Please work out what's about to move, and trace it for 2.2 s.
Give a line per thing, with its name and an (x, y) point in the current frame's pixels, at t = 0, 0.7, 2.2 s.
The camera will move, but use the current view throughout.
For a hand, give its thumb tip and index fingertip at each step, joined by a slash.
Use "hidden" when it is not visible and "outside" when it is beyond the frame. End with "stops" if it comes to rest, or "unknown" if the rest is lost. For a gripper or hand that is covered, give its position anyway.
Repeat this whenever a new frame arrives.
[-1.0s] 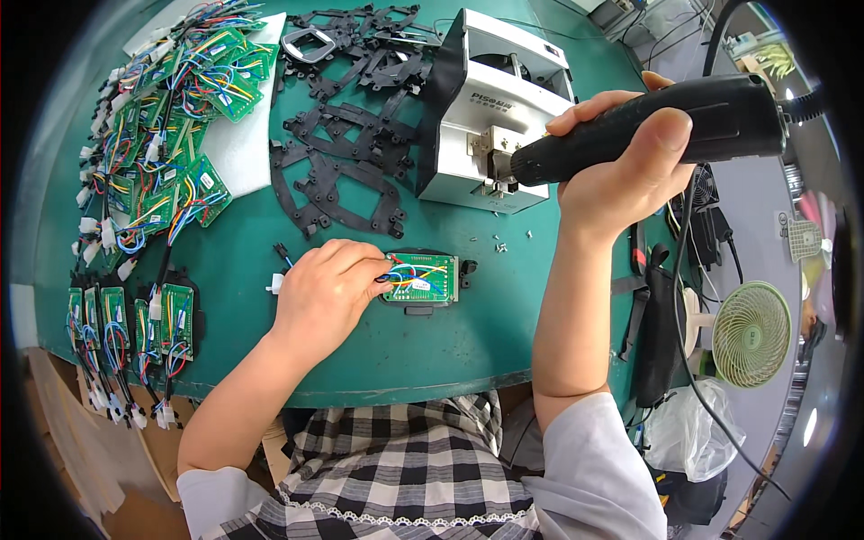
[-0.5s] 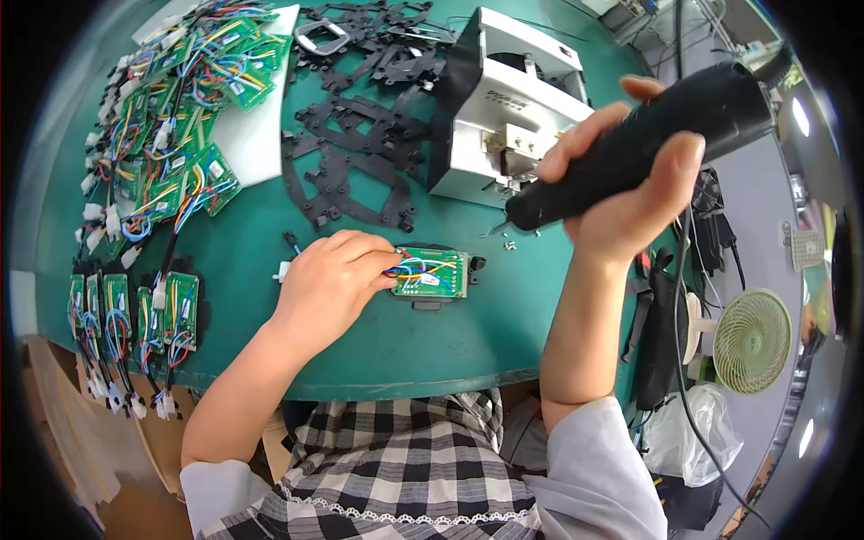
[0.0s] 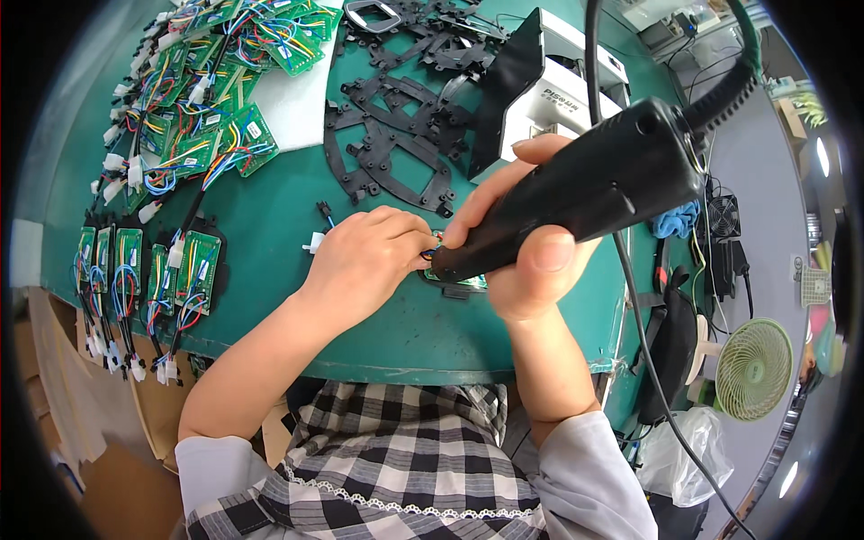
black electric screwdriver: (574, 192) (621, 220) (642, 238)
left hand: (422, 264)/(427, 244) (447, 290)/(457, 239) (384, 10)/(385, 1)
right hand: (564, 249)/(523, 142) (706, 233)/(641, 159) (694, 233)/(659, 197)

